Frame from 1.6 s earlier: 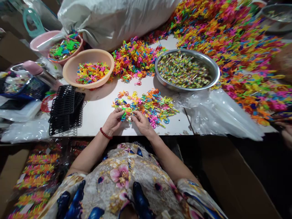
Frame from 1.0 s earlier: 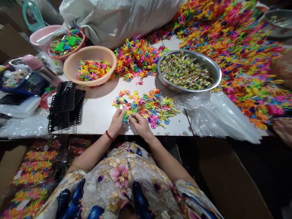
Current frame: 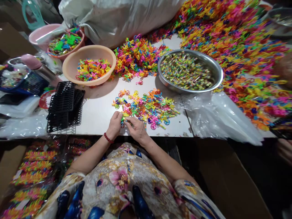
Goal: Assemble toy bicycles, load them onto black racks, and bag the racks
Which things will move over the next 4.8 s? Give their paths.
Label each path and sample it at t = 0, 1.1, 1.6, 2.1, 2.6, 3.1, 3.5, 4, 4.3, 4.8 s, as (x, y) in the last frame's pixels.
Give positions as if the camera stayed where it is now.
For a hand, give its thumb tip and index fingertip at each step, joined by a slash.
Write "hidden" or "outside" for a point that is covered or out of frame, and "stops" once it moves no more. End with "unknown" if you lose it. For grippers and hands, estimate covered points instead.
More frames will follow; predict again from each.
orange toy bicycle with red wheels: hidden (122, 89) (113, 100) (108, 112) (110, 121) (116, 123) (117, 123) (118, 123) (122, 117) hidden
small bunch of candy sticks: hidden hidden hidden hidden (120, 121) (122, 123) (124, 123) (122, 125) (130, 118) (140, 116)
left hand: (124, 111)/(122, 117) (126, 91)/(120, 90) (113, 94)/(111, 100) (106, 104)/(107, 110) (110, 112)/(110, 116) (115, 114)/(115, 119) (116, 114)/(116, 120) (117, 115)/(117, 121) (117, 111)/(119, 116) (116, 105)/(112, 103)
right hand: (125, 122)/(122, 121) (172, 81)/(171, 80) (173, 70)/(169, 72) unknown

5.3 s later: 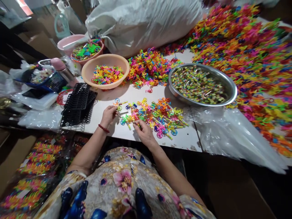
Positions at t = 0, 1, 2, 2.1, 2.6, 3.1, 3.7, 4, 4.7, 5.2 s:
yellow toy bicycle with blue wheels: (118, 106) (129, 102) (129, 102) (129, 102) (129, 102) (129, 102) (129, 102) (129, 102) hidden hidden
yellow toy bicycle with red wheels: hidden hidden (117, 93) (117, 95) (125, 117) (125, 125) (128, 122) (139, 103) hidden hidden
green toy bicycle with red wheels: hidden hidden hidden hidden hidden hidden (119, 123) (120, 122) (123, 124) (125, 125)
left hand: (119, 107)/(116, 108) (139, 87)/(141, 85) (118, 90)/(116, 94) (117, 92)/(116, 94) (122, 115)/(122, 113) (121, 127)/(122, 124) (119, 121)/(119, 122) (120, 120)/(119, 119) (122, 118)/(122, 123) (124, 120)/(124, 123)
right hand: (134, 124)/(133, 125) (134, 138)/(130, 136) (133, 133)/(129, 132) (134, 132)/(132, 130) (132, 120)/(130, 122) (127, 127)/(127, 126) (129, 125)/(131, 125) (133, 106)/(136, 102) (126, 127)/(126, 126) (128, 126)/(127, 128)

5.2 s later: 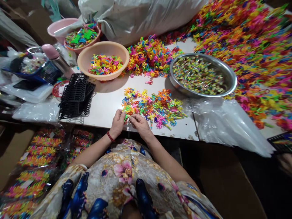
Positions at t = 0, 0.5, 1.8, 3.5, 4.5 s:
black plastic rack: (75, 88) (75, 88) (75, 88) (71, 89) (113, 108)
green toy bicycle with red wheels: (126, 116) (127, 116) (127, 116) (128, 96) (126, 108)
left hand: (125, 111)/(125, 115) (124, 112)/(124, 116) (124, 112)/(124, 117) (82, 94)/(71, 88) (104, 115)/(101, 115)
right hand: (129, 117)/(128, 119) (129, 117)/(127, 119) (129, 117)/(128, 122) (125, 100)/(127, 102) (123, 111)/(122, 111)

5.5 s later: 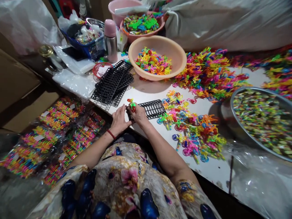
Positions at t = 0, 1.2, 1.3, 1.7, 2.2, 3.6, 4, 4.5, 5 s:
black plastic rack: (147, 111) (150, 114) (150, 115) (150, 113) (167, 119) stops
green toy bicycle with teal wheels: hidden (145, 108) (139, 107) (132, 109) (135, 108) hidden hidden hidden hidden
orange and yellow toy bicycle: hidden hidden hidden hidden hidden hidden (161, 96) (150, 109) (155, 105)
left hand: (131, 121)/(125, 104) (128, 110)/(129, 112) (127, 110)/(129, 112) (127, 111)/(129, 111) (132, 113)/(132, 100) (142, 117)/(147, 108) (142, 116)/(147, 110) (142, 116)/(150, 104) (142, 116)/(149, 103)
right hand: (130, 108)/(129, 109) (141, 112)/(141, 112) (134, 109)/(134, 109) (135, 113)/(130, 110) (168, 122)/(167, 120) (163, 104)/(160, 102) (168, 98)/(165, 97) (146, 112)/(146, 112) (149, 111)/(149, 111)

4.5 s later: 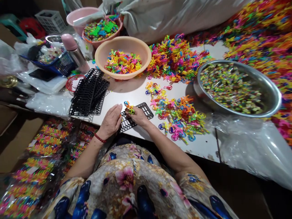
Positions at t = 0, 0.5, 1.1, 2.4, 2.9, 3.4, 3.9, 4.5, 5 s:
black plastic rack: (135, 117) (135, 117) (135, 117) (135, 117) (135, 117) (135, 117) (135, 117) (140, 117) (142, 121)
orange and yellow toy bicycle: (129, 108) (131, 103) (124, 114) hidden hidden hidden hidden hidden hidden
yellow toy bicycle with dark blue wheels: hidden hidden hidden (137, 103) (126, 114) (128, 114) (128, 117) (126, 114) (128, 116)
left hand: (121, 118)/(123, 105) (121, 118)/(122, 105) (120, 119)/(126, 108) (123, 118)/(127, 107) (121, 118)/(127, 106) (123, 118)/(128, 106) (128, 120)/(132, 109) (127, 117)/(128, 107) (131, 120)/(131, 114)
right hand: (126, 113)/(126, 112) (127, 111)/(128, 111) (124, 115)/(122, 116) (133, 107)/(133, 107) (127, 116)/(122, 113) (127, 116)/(123, 113) (127, 118)/(123, 114) (161, 114)/(157, 113) (158, 112)/(156, 109)

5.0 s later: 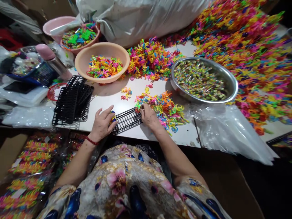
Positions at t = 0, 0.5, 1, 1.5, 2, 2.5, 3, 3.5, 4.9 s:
black plastic rack: (126, 120) (128, 121) (128, 121) (128, 116) (128, 114) stops
bright green toy bicycle with red wheels: (139, 108) (121, 113) (122, 117) (121, 114) (120, 110) stops
pale yellow toy bicycle with purple-blue wheels: hidden (150, 125) (150, 125) (150, 125) (151, 125) (127, 120) (124, 118) (126, 121) (119, 128)
left hand: (116, 121)/(116, 115) (119, 123)/(117, 107) (121, 124)/(121, 109) (122, 121)/(122, 109) (124, 116)/(123, 105) (114, 115)/(120, 105) (112, 115)/(116, 104) (112, 119)/(117, 109) (111, 118)/(115, 108)
right hand: (142, 110)/(139, 108) (118, 116)/(120, 118) (121, 119)/(119, 119) (118, 117)/(116, 115) (153, 133)/(155, 133) (131, 124)/(129, 118) (125, 126)/(125, 124) (127, 127)/(133, 119) (119, 129)/(117, 130)

